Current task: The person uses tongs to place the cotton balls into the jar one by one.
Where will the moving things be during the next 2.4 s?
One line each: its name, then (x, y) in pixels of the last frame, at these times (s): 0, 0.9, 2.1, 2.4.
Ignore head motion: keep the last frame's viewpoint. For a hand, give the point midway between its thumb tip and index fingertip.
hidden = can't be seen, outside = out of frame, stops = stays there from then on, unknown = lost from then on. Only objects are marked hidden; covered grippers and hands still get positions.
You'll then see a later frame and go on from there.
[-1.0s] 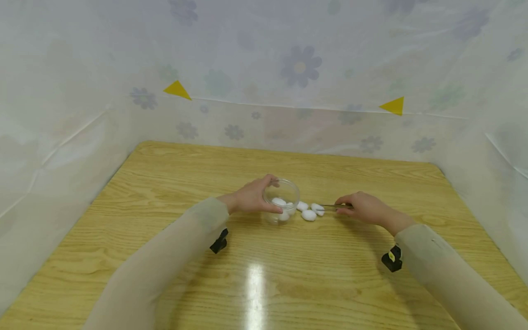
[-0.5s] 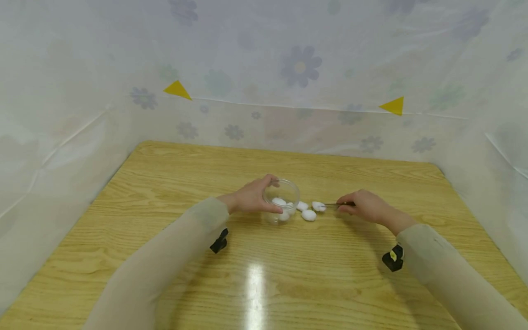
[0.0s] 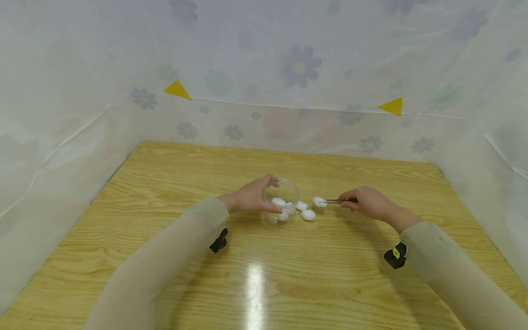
metal tweezers: (338, 201) (338, 193) (331, 182) (321, 181)
white cotton ball: (319, 202) (318, 193) (309, 182) (299, 181)
right hand: (342, 205) (341, 195) (333, 185) (323, 184)

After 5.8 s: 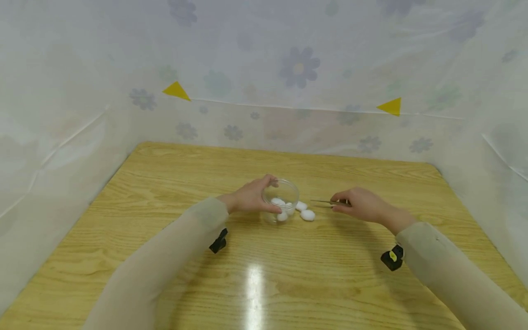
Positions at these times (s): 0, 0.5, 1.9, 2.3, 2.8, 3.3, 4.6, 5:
metal tweezers: (331, 204) (331, 211) (327, 215) (329, 214) (333, 210) (335, 205) (339, 195) (340, 192)
white cotton ball: (308, 215) (308, 215) (308, 215) (310, 217) (312, 212) (313, 206) (317, 194) (318, 192)
right hand: (335, 206) (333, 214) (332, 220) (335, 221) (338, 213) (339, 209) (344, 199) (345, 196)

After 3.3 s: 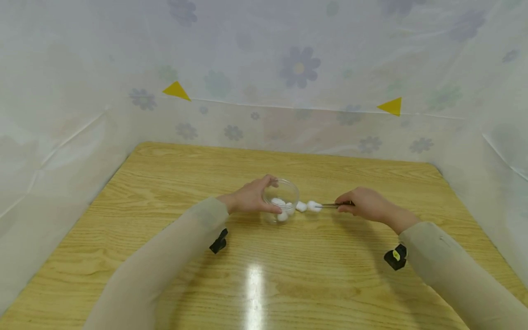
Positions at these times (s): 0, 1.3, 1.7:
metal tweezers: (335, 205) (340, 195) (340, 193)
white cotton ball: (314, 206) (317, 194) (318, 192)
right hand: (339, 209) (344, 199) (345, 197)

